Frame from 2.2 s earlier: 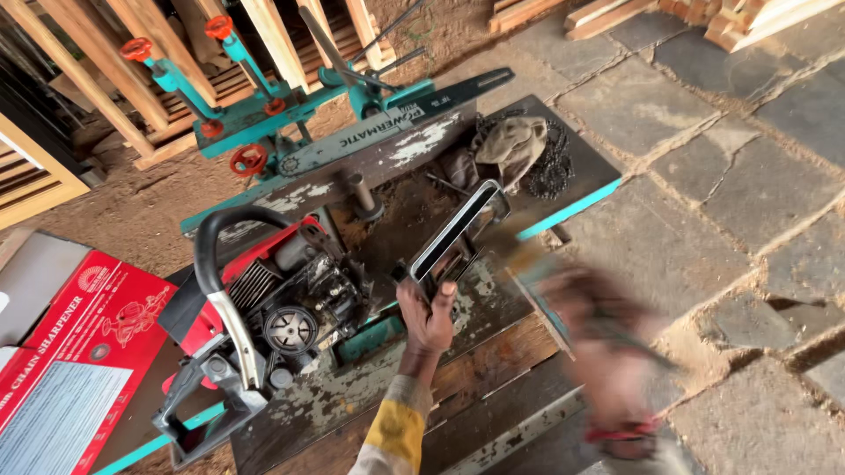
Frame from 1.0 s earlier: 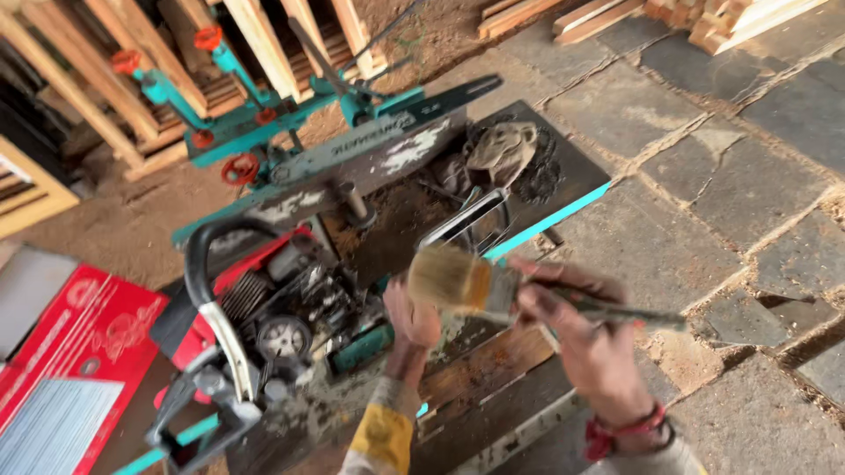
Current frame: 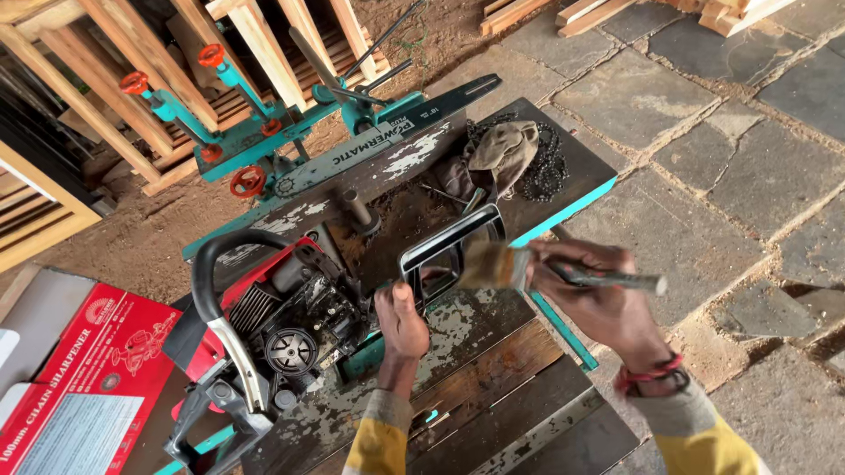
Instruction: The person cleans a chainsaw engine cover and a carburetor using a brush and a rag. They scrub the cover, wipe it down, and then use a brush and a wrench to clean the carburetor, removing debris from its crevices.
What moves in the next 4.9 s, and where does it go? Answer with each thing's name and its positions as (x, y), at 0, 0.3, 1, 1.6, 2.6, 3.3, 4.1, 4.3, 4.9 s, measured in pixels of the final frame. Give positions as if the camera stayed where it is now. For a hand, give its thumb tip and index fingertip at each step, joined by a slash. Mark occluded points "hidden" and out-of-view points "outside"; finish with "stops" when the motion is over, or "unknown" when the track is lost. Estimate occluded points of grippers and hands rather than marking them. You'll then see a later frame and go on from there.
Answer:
black chainsaw cover with hand guard: (436, 268) (440, 269) (415, 265) (426, 259) (373, 251) (371, 280) (385, 276) stops
paint brush: (541, 272) (533, 308) (564, 233) (451, 339) (441, 323) (451, 212) (442, 290) (484, 254) (488, 296)
left hand: (401, 298)/(405, 306) (418, 285)/(418, 309) (383, 277)/(405, 282) (377, 282)/(416, 263) (307, 247)/(358, 232) (284, 257)/(349, 236) (309, 243)/(337, 251) (310, 243)/(343, 254) (307, 234)/(338, 257)
right hand: (539, 269)/(535, 251) (527, 290)/(520, 270) (537, 236)/(535, 223) (461, 328)/(461, 317) (438, 313)/(427, 293) (449, 231)/(449, 215) (446, 276)/(437, 266) (454, 257)/(446, 250) (463, 294)/(453, 278)

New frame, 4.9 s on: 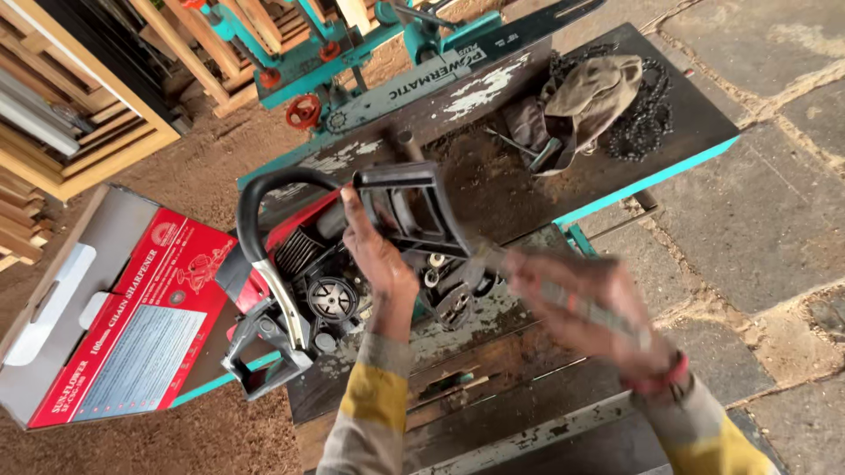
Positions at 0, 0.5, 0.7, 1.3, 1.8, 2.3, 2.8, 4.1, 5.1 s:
black chainsaw cover with hand guard: (433, 247) (439, 251) (443, 260) (442, 269) (434, 268) (432, 277) (439, 296) (465, 228) (470, 188)
paint brush: (541, 288) (489, 321) (586, 239) (511, 316) (473, 377) (526, 311) (510, 330) (593, 259) (553, 242)
left hand: (346, 194)/(380, 219) (354, 198)/(390, 220) (353, 205)/(389, 229) (350, 210)/(385, 233) (337, 217)/(372, 231) (334, 239)/(365, 227) (334, 270)/(380, 259) (375, 204)/(375, 206) (378, 152)/(414, 189)
right hand: (512, 281)/(503, 261) (496, 302)/(483, 286) (568, 234)/(558, 219) (495, 302)/(488, 292) (484, 347)/(475, 342) (514, 299)/(498, 286) (505, 331)/(503, 305) (591, 272)/(573, 254) (566, 249)/(549, 239)

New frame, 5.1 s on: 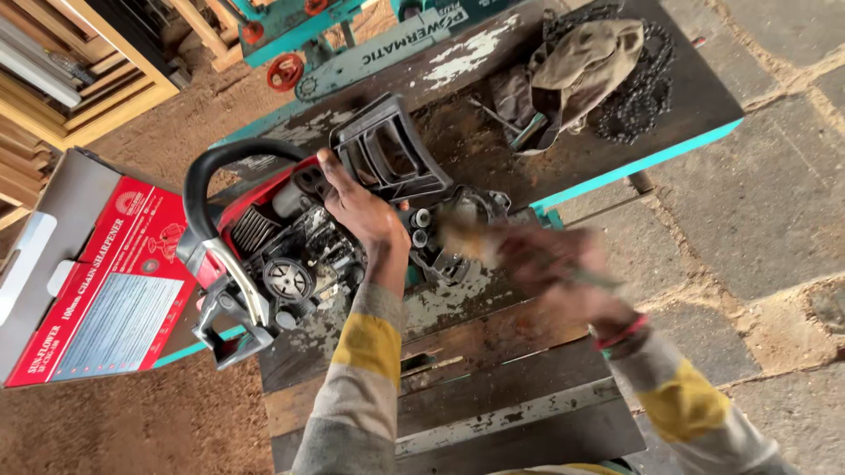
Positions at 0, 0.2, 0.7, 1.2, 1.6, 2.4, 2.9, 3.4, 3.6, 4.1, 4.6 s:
black chainsaw cover with hand guard: (420, 195) (421, 197) (426, 195) (429, 206) (457, 271) (432, 301) (473, 241) (573, 230) (569, 256) (549, 264) (544, 270)
paint brush: (515, 253) (548, 219) (476, 276) (514, 266) (615, 240) (341, 299) (435, 326) (396, 387) stops
left hand: (318, 153)/(361, 193) (321, 147)/(364, 187) (326, 136)/(357, 183) (344, 141)/(375, 159) (533, 311)/(491, 301) (353, 271)/(347, 239) (452, 342)/(421, 298) (445, 327)/(403, 302) (462, 321)/(418, 298) (472, 303)/(430, 280) (451, 300)/(416, 276)
right hand: (527, 262)/(512, 249) (526, 230)/(516, 212) (467, 262)/(459, 250) (510, 262)/(503, 248) (621, 230)/(625, 205) (451, 294)/(443, 254) (503, 276)/(477, 206) (626, 266)/(593, 197) (630, 284)/(586, 225) (608, 291)/(556, 237) (616, 284)/(554, 237)

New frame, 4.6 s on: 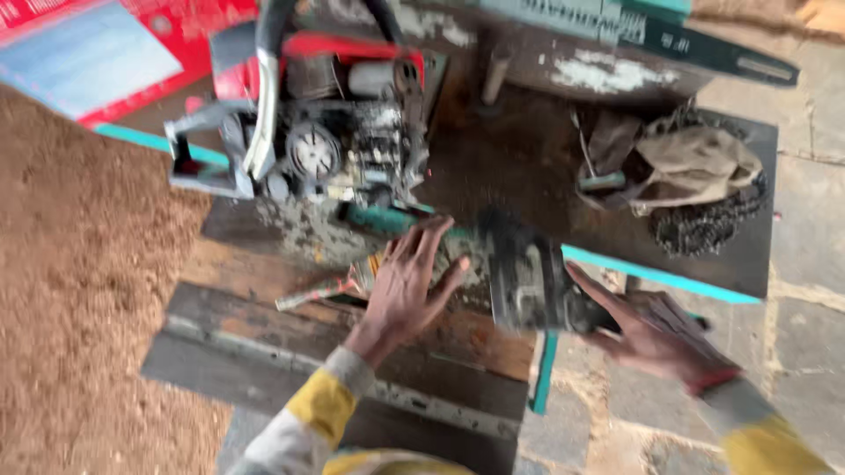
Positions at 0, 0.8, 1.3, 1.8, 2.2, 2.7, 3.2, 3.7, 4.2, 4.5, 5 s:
black chainsaw cover with hand guard: (544, 288) (382, 233) (251, 196) (349, 212) (434, 227) (478, 244) (491, 208) (494, 204) (500, 226) (495, 223) (489, 202)
paint brush: (341, 284) (337, 293) (334, 298) (595, 301) (660, 271) (552, 263) (564, 261) (576, 259) (732, 347) (703, 285) (575, 304)
left hand: (467, 262)/(448, 215) (386, 302)/(444, 215) (239, 200)/(282, 116) (326, 135)/(380, 169) (402, 147)/(488, 168) (437, 159)/(528, 162) (451, 151)/(537, 148) (453, 114)/(541, 153) (439, 106)/(520, 177) (446, 132)/(492, 139) (490, 160)/(510, 170)
right hand: (593, 343)/(577, 269) (484, 222)/(438, 191) (374, 295)/(375, 273) (545, 316)/(558, 300) (604, 271)/(633, 264) (570, 268)/(586, 266) (539, 269)/(554, 262) (561, 267)/(589, 245) (660, 296)/(686, 296) (641, 262)/(661, 262) (592, 290)/(586, 288)

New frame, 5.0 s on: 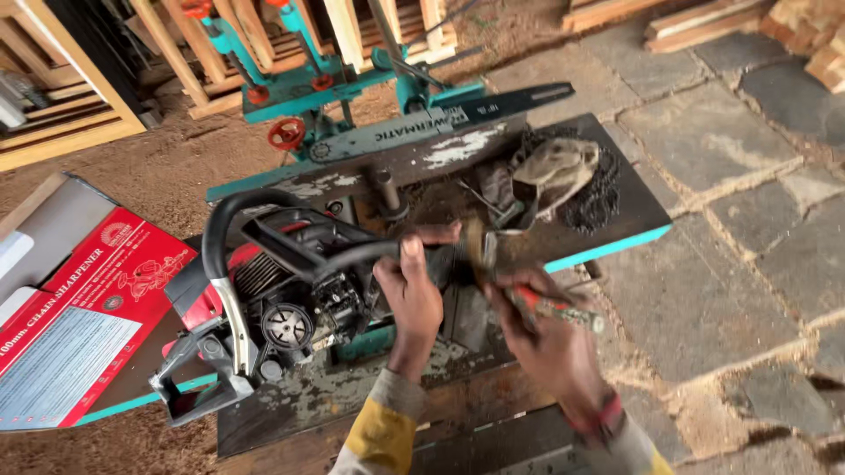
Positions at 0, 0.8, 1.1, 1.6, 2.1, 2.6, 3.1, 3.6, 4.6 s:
black chainsaw cover with hand guard: (429, 270) (408, 271) (410, 269) (420, 270) (415, 261) (417, 243) (432, 254) (436, 254) (430, 211)
paint brush: (522, 290) (517, 249) (498, 271) (546, 253) (532, 228) (484, 260) (532, 266) (554, 251) (552, 363)
left hand: (408, 243)/(428, 242) (404, 251)/(417, 240) (415, 241)/(423, 243) (426, 244)/(433, 246) (427, 237)/(424, 231) (424, 218)/(424, 216) (433, 221)/(443, 223) (433, 223)/(437, 226) (383, 170)/(409, 170)
right hand: (523, 274)/(521, 276) (501, 259)/(506, 254) (491, 270)/(498, 271) (516, 262)/(517, 258) (512, 252)/(516, 236) (483, 297)/(487, 295) (523, 271)/(518, 264) (544, 257)/(537, 254) (545, 359)/(542, 356)

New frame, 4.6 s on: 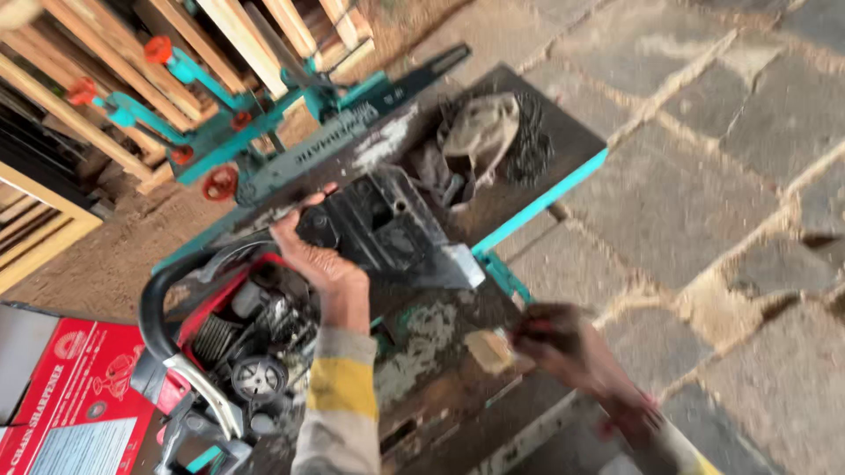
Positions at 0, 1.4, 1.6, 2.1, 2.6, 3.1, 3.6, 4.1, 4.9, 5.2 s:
black chainsaw cover with hand guard: (357, 235) (363, 259) (358, 257) (341, 269) (323, 254) (372, 268) (363, 272) (370, 293) (347, 275) (363, 267)
paint brush: (522, 340) (484, 303) (493, 294) (458, 326) (511, 256) (595, 210) (591, 266) (564, 209) (501, 281) (474, 275)
left hand: (295, 212)/(320, 203) (344, 237)/(373, 217) (371, 233)/(362, 216) (353, 260)/(314, 237) (257, 252)/(308, 238) (230, 246)/(303, 247) (232, 219)/(288, 223) (224, 237)/(288, 241) (357, 252)/(383, 253) (378, 246)/(397, 254)
right hand: (513, 339)/(512, 336) (467, 299)/(466, 295) (471, 305)/(468, 302) (451, 330)/(451, 329) (532, 273)/(545, 270) (569, 217)/(569, 188) (602, 290)/(593, 260) (551, 232)/(542, 218) (484, 251)/(486, 239) (468, 258)/(469, 241)

